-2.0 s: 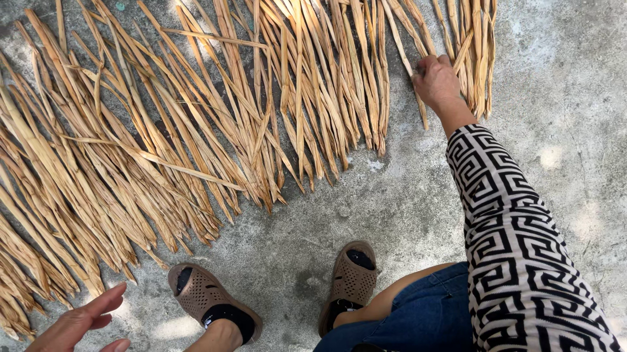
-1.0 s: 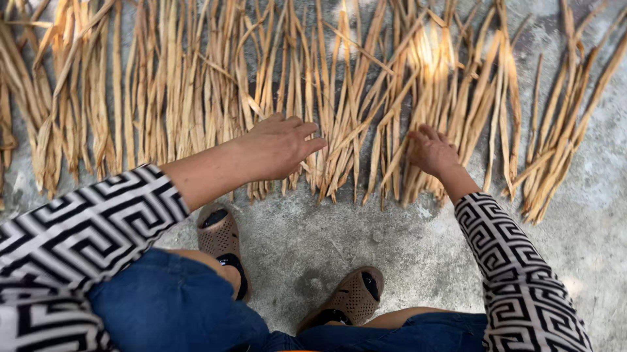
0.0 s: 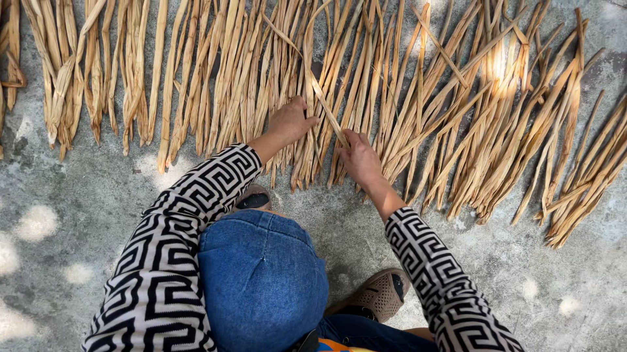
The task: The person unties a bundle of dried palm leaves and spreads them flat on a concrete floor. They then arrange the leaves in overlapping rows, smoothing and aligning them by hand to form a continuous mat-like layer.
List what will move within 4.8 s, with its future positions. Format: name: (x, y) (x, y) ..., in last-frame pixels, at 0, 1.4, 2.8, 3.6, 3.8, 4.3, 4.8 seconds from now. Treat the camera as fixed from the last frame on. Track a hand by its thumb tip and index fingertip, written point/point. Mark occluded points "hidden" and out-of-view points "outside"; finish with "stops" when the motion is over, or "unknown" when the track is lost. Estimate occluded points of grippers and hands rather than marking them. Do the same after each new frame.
long dried leaf with a curved tip: (313, 83) (354, 92) (348, 73) stops
left hand: (316, 121)/(302, 112) (337, 110)/(333, 81) (324, 147)/(325, 136) (322, 151)/(324, 141) (319, 138)/(320, 129) (202, 55)/(192, 39) (19, 97)/outside
right hand: (341, 150)/(346, 133) (351, 152)/(359, 145) (395, 132)/(400, 121) (414, 124)/(411, 121) (503, 205)/(496, 201) (479, 236)/(488, 247) (442, 224)/(455, 237)

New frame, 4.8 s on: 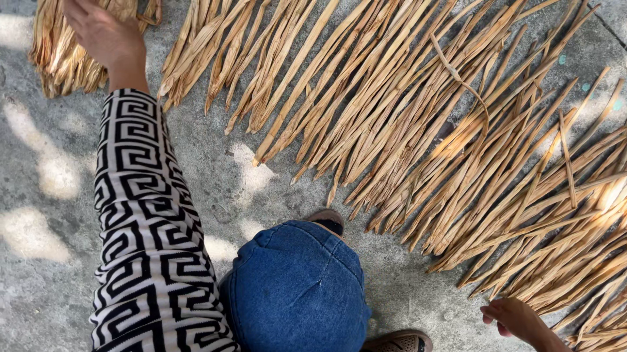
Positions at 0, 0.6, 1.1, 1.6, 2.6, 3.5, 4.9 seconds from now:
handful of dried palm leaves: hidden (109, 1) outside (602, 57) outside (623, 338) (611, 337)
left hand: (133, 18)/outside (124, 29)/(82, 8) outside outside outside (416, 256)/(414, 242) (382, 304)/(396, 272)
right hand: (478, 304)/(484, 321) (473, 305)/(479, 324) (469, 270)/(467, 275) (569, 259)/(564, 216) (594, 336)/outside (597, 336)/(604, 336) (581, 329)/(606, 341)

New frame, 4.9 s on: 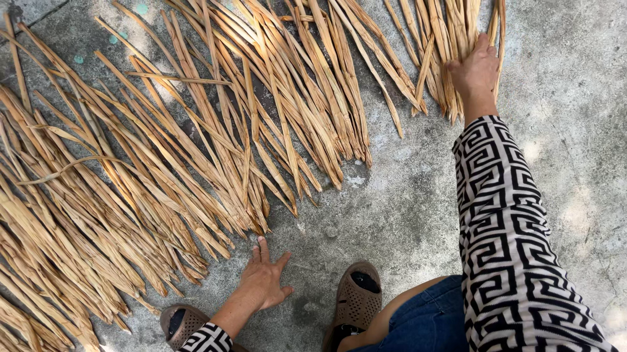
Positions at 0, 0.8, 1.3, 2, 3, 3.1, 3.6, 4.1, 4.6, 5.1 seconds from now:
single long dried palm leaf: hidden hidden hidden hidden hidden hidden hidden hidden (35, 212) (75, 226)
right hand: (452, 63)/(477, 40) (439, 69)/(475, 39) (412, 45)/(422, 27) (324, 115)/(315, 101) (285, 131)/(277, 119) (278, 136)/(271, 125) (213, 208)/(207, 199) (251, 248)/(246, 241) (112, 262)/(108, 255) (144, 324)/(140, 316)

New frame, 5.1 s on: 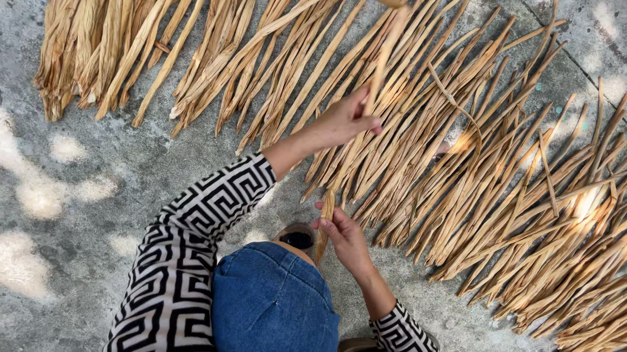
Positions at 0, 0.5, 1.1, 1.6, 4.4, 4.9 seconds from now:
single long dried palm leaf: (370, 103) (345, 90) (345, 90) (345, 90) hidden hidden
small bunch of dried palm leaves: (223, 59) (223, 59) (258, 31) (234, 26) (236, 37) (236, 37)
left hand: (382, 121)/(381, 85) (303, 17)/outside (252, 54)/(244, 20) (263, 54)/(254, 30) unknown
right hand: (324, 217)/(317, 203) (323, 176)/(330, 151) (319, 209)/(315, 198) (320, 216)/(315, 205) (464, 129)/(484, 110) (381, 157)/(384, 136)

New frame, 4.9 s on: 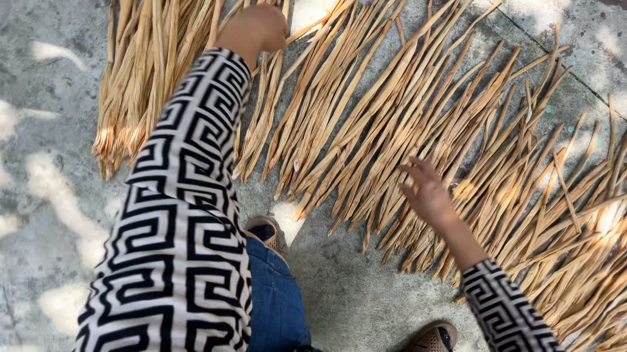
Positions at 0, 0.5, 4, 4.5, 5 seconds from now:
left hand: (282, 40)/(281, 30) (332, 15)/(323, 15) unknown
right hand: (399, 186)/(400, 165) (351, 223)/(348, 212) (287, 157)/(281, 152) stops

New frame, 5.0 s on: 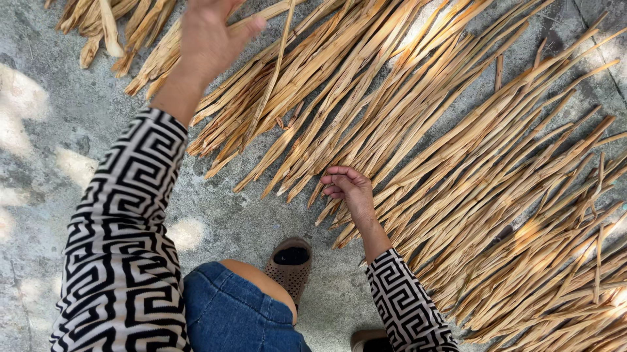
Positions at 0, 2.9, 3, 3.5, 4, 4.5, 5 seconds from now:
thick pile of dried palm leaves: (274, 78) (274, 78) (274, 78) (261, 68) (242, 56) (226, 56) (226, 56)

